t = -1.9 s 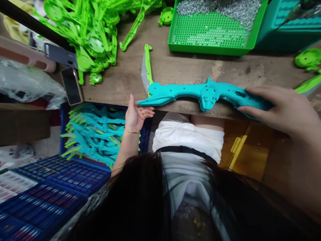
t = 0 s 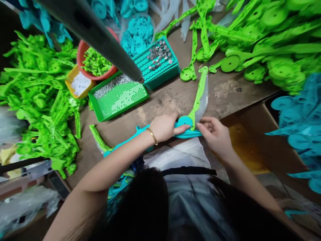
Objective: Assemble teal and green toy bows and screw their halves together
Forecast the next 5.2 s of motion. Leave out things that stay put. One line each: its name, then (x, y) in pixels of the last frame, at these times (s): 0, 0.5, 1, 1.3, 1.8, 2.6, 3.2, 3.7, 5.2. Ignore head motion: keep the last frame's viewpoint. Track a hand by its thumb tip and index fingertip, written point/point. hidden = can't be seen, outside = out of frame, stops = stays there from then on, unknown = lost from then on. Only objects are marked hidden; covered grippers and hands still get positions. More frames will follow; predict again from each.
teal bow cover half: (141, 133) (141, 129) (138, 126) (140, 123) (142, 122) (156, 131) (157, 118) (156, 115) (169, 112)
teal bow half with green limbs: (141, 135) (143, 130) (138, 128) (139, 126) (142, 124) (156, 133) (158, 121) (158, 118) (171, 114)
left hand: (188, 125)/(176, 120) (192, 136)/(176, 124) (189, 130)/(172, 122) (190, 124)/(180, 104) (189, 113)/(183, 98) (174, 103)/(166, 112) (150, 120)/(143, 125) (136, 129)/(134, 137) (148, 129)/(149, 128)
right hand: (197, 124)/(198, 119) (198, 113)/(193, 112) (193, 139)/(192, 129) (201, 125)/(198, 125) (203, 114)/(193, 118) (199, 111)/(200, 112) (198, 102)/(189, 105) (156, 125)/(160, 125) (129, 165)/(137, 163)

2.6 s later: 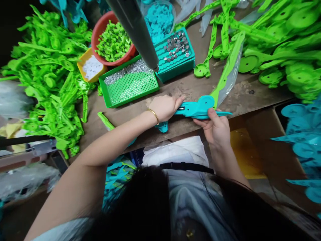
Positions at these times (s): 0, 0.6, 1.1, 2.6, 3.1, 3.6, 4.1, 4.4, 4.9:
teal bow cover half: (163, 123) (166, 111) (167, 107) (182, 104) (183, 111) (185, 119) (165, 126) (164, 126) (162, 125)
teal bow half with green limbs: (163, 126) (166, 114) (168, 110) (183, 107) (185, 114) (186, 122) (166, 129) (166, 129) (164, 128)
left hand: (185, 98)/(174, 106) (159, 112)/(150, 117) (144, 119)/(140, 127) (157, 120)/(156, 120) (164, 123)/(163, 120) (155, 149)/(154, 135) (149, 160)/(152, 150) (151, 172)/(150, 158) (148, 164)/(150, 154)
right hand: (211, 108)/(210, 110) (212, 98)/(200, 102) (167, 116)/(168, 118) (134, 152)/(141, 152) (141, 153)/(145, 153) (145, 163)/(148, 161) (150, 167)/(152, 167) (150, 166)/(162, 167) (148, 162)/(153, 161)

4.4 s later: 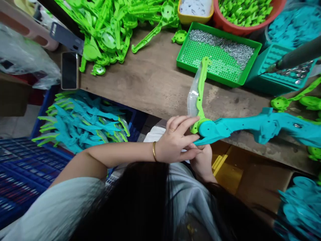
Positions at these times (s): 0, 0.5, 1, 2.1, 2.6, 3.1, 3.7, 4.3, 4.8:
teal bow cover half: (265, 125) (253, 122) (245, 123) (198, 113) (199, 114) (196, 107) (196, 109) stops
teal bow half with green limbs: (264, 129) (252, 125) (243, 126) (197, 115) (199, 116) (195, 110) (196, 112) stops
small teal battery cover: hidden hidden hidden hidden hidden (286, 87) (221, 104) stops
left hand: (199, 150)/(198, 139) (192, 142)/(193, 134) (238, 117)/(223, 113) (203, 104)/(188, 106) (205, 109)/(192, 105) (202, 101)/(189, 101) stops
right hand: (184, 143)/(192, 152) (181, 138)/(182, 140) (171, 131)/(170, 131) outside/(290, 33) unknown

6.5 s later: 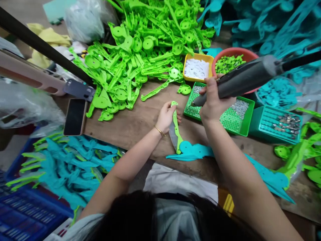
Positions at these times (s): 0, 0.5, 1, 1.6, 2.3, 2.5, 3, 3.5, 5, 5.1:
teal bow cover half: (213, 153) (208, 152) (203, 152) (210, 151) (237, 154) (239, 155) (235, 155) (232, 155) (248, 162) (248, 165)
teal bow half with green limbs: (213, 155) (208, 154) (203, 154) (210, 153) (237, 156) (239, 157) (235, 158) (232, 158) (249, 166) (249, 168)
gray electric screwdriver: (241, 79) (235, 82) (218, 72) (223, 74) (230, 87) (231, 86) (231, 110) (220, 112) (273, 135) (270, 154)
left hand: (176, 105)/(175, 104) (175, 107)/(175, 105) (177, 106)/(176, 105) (176, 106)/(175, 104) (179, 129)/(171, 115) (184, 132)/(173, 119) (184, 130)/(174, 123) (184, 129)/(174, 123) (192, 143)/(179, 129) (192, 143)/(179, 129)
right hand: (211, 79)/(210, 77) (209, 78)/(214, 78) (188, 74)/(191, 70) (201, 71)/(203, 72) (206, 85)/(210, 84) (204, 86)/(209, 85) (193, 111)/(201, 102) (183, 117)/(192, 107) (235, 123)/(247, 110) (225, 143)/(241, 130)

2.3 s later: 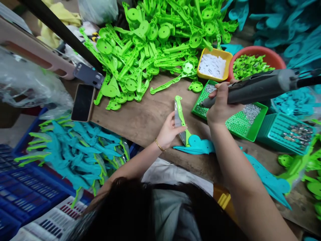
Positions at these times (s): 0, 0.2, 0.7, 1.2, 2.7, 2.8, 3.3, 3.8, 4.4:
teal bow cover half: (244, 157) (245, 159) (241, 159) (238, 158) (254, 167) (253, 170) (244, 165) (256, 162) (227, 153)
teal bow half with green limbs: (244, 159) (245, 161) (241, 162) (239, 161) (254, 170) (254, 172) (244, 167) (256, 164) (227, 155)
gray electric screwdriver: (251, 89) (252, 88) (257, 110) (244, 113) (294, 134) (291, 152) (275, 148) (278, 100) (303, 116)
left hand: (187, 127)/(179, 112) (191, 130)/(180, 115) (191, 128)/(181, 119) (192, 127)/(181, 119) (198, 142)/(185, 126) (198, 141)/(186, 127) (199, 141)/(186, 126) (197, 143)/(186, 127) (194, 137)/(187, 128)
right hand: (224, 84)/(227, 83) (223, 85)/(227, 84) (211, 110)/(220, 101) (197, 115)/(207, 105) (256, 127)/(272, 116) (241, 147)/(262, 135) (217, 145)/(232, 134) (250, 93)/(260, 90) (274, 109)/(286, 104)

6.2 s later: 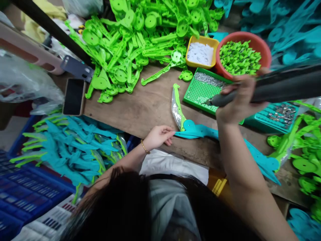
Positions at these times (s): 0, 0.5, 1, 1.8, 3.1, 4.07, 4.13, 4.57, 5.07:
teal bow cover half: (217, 135) (221, 147) (221, 141) (237, 139) (222, 144) (218, 136) (218, 135) (237, 137) (230, 142)
teal bow half with green limbs: (217, 137) (222, 149) (221, 143) (237, 141) (222, 146) (218, 138) (217, 137) (237, 139) (230, 144)
gray electric screwdriver: (276, 86) (236, 155) (245, 147) (263, 83) (240, 152) (288, 92) (288, 83) (266, 85) (283, 140)
left hand: (178, 133)/(174, 133) (176, 131)/(174, 134) (174, 130)/(173, 132) (179, 140)/(178, 140) (175, 130)/(175, 131) (176, 130)/(173, 130) (176, 130)/(173, 130) (185, 132)/(180, 124) (201, 135)/(196, 122)
right hand: (248, 79)/(255, 72) (196, 147)/(200, 134) (216, 142)/(233, 127) (234, 79)/(234, 77) (198, 141)/(211, 129) (256, 86)/(262, 83) (254, 75)/(257, 77) (238, 80)/(244, 76) (234, 131)/(253, 121)

